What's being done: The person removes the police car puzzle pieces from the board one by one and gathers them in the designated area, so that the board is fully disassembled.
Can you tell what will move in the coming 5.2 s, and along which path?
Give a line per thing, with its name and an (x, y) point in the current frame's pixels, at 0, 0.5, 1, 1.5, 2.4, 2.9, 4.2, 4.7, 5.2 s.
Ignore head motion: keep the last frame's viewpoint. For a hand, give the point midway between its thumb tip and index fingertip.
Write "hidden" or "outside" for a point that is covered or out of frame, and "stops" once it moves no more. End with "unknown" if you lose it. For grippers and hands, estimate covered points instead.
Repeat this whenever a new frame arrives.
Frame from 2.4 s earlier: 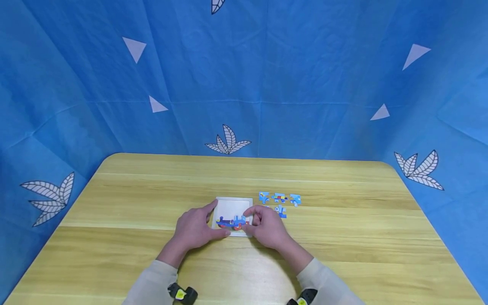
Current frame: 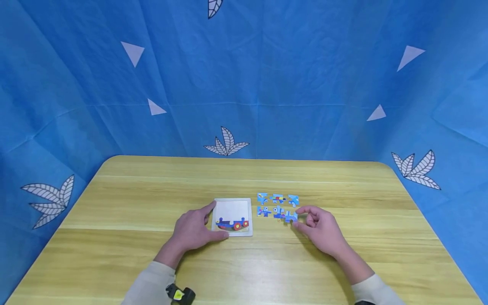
right hand: (295, 218) (298, 215) (300, 216) (299, 213) (261, 217) (240, 215) (226, 220) stops

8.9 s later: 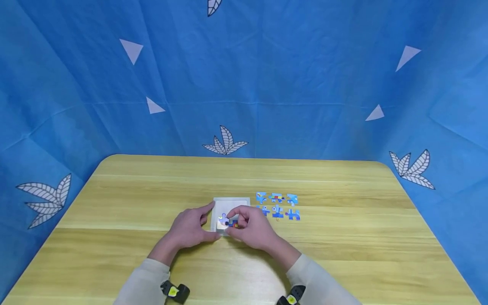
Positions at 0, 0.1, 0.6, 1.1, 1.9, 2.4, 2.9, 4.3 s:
corner puzzle piece with blue car bumper: (223, 222) (226, 222) (244, 224) (255, 225) (262, 226) (263, 227) (262, 226) hidden
right hand: (228, 224) (230, 225) (248, 227) (258, 228) (266, 228) (267, 229) (258, 227) (239, 222)

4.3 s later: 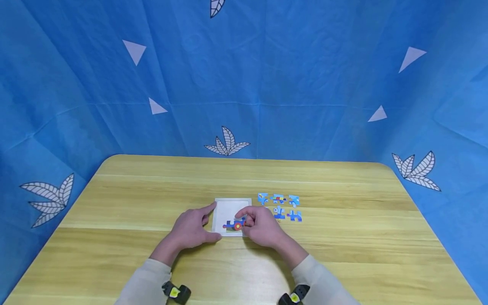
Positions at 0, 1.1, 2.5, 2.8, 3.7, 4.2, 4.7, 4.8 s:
blue edge puzzle piece with red wheel: (233, 226) (233, 226) (232, 227) (232, 228) (235, 228) (247, 229) (264, 228) (267, 228)
right hand: (241, 223) (241, 225) (235, 230) (235, 230) (238, 230) (251, 231) (267, 230) (270, 230)

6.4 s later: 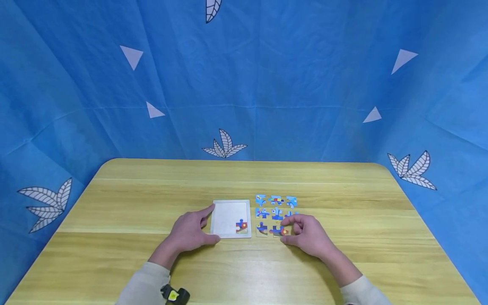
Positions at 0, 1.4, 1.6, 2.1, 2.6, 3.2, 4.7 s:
corner puzzle piece with red wheel: (242, 226) (241, 226) (241, 225) (239, 223) (238, 223) (244, 224) (292, 229)
right hand: (281, 232) (246, 227) (245, 227) (244, 225) (243, 226) (249, 227) (296, 231)

